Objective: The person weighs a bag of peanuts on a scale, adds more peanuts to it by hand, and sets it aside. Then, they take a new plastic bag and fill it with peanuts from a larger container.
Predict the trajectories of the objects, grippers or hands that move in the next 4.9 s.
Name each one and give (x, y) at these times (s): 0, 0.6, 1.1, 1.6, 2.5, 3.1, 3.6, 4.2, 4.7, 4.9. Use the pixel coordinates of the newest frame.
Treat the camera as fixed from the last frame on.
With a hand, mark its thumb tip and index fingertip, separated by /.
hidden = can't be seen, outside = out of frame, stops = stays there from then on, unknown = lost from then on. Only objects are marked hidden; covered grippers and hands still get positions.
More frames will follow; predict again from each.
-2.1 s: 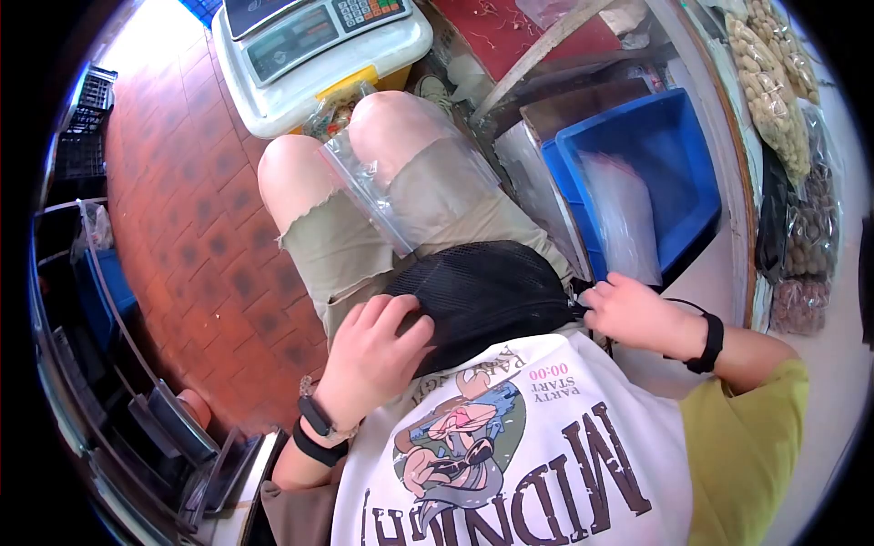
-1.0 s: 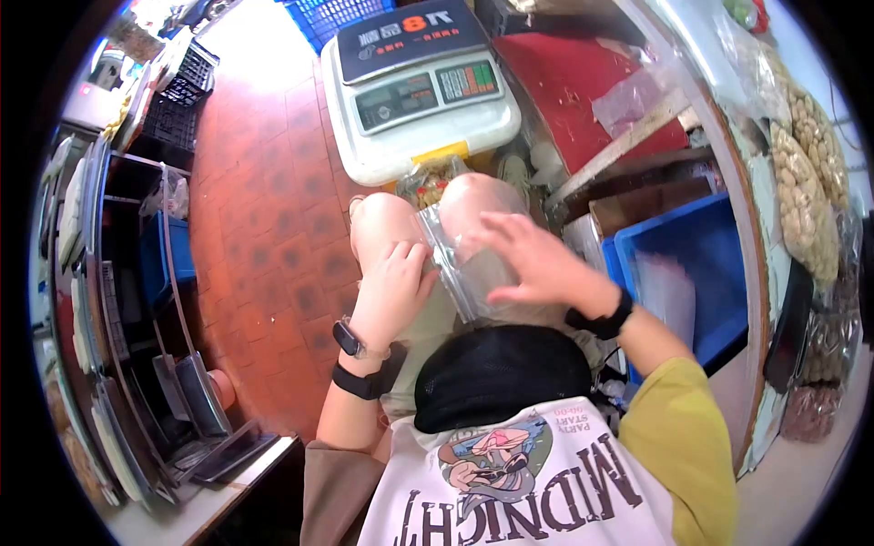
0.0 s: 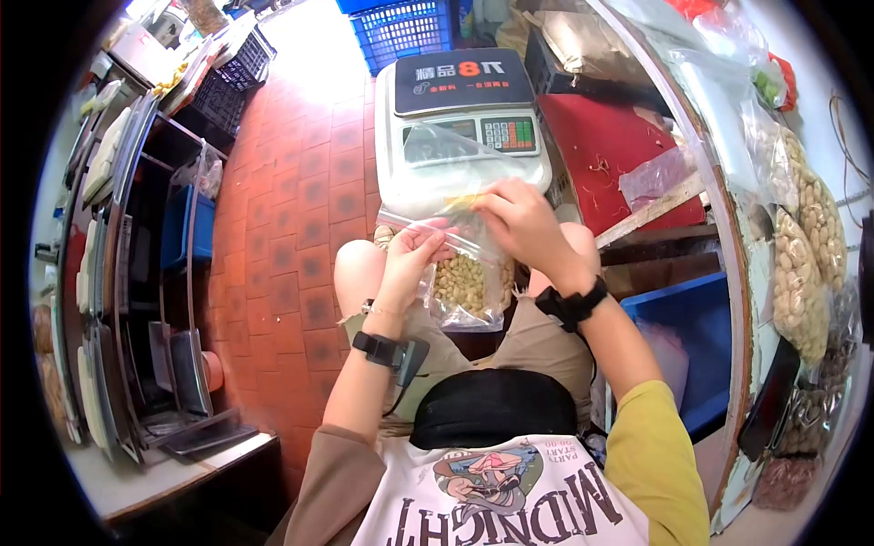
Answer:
clear zip-top plastic bag: (451, 191) (472, 255) (466, 271) (468, 269) (455, 256) (438, 150) (396, 188) stops
left hand: (442, 229)/(447, 218) (453, 249)/(455, 246) (457, 250)/(457, 251) (459, 257)/(456, 267) (433, 266)/(437, 247) (379, 205)/(374, 202) (355, 217)/(351, 214) (362, 214)/(359, 210) (368, 205)/(369, 204) (370, 207)/(369, 203)
right hand: (486, 215)/(482, 207) (473, 229)/(467, 228) (455, 258)/(446, 254) (463, 256)/(461, 257) (468, 276)/(444, 263) (495, 181)/(500, 159) (451, 270)/(458, 238) (445, 291)/(443, 248) (450, 294)/(444, 261) (452, 295)/(445, 266)

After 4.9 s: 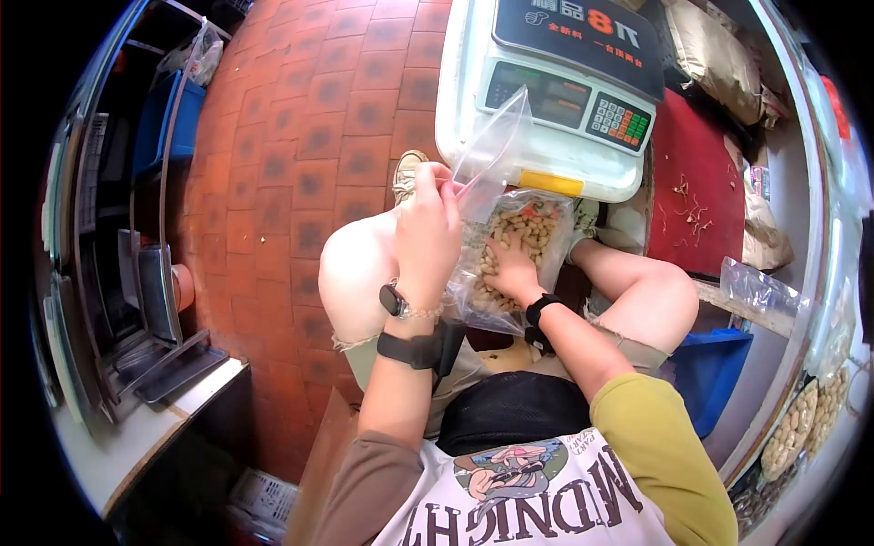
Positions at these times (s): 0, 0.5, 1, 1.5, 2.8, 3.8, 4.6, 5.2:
clear zip-top plastic bag: (489, 157) (514, 182) (530, 236) (536, 238) (538, 256) (521, 231) (533, 238) (529, 243)
handful of peanuts: hidden (503, 259) (525, 274) (549, 292) (541, 261) (528, 226) (533, 239) (536, 256)
left hand: (445, 181)/(444, 173) (467, 200)/(485, 173) (474, 245)/(495, 221) (494, 247)/(508, 207) (482, 239)/(501, 208) (460, 236)/(472, 189) (484, 247)/(500, 199) (489, 253)/(494, 199)
right hand: (489, 276)/(488, 239) (495, 262)/(498, 244) (515, 263)/(517, 256) (547, 273)/(551, 270) (564, 319)/(549, 322) (483, 263)/(474, 247) (494, 266)/(491, 256) (510, 272)/(511, 256)

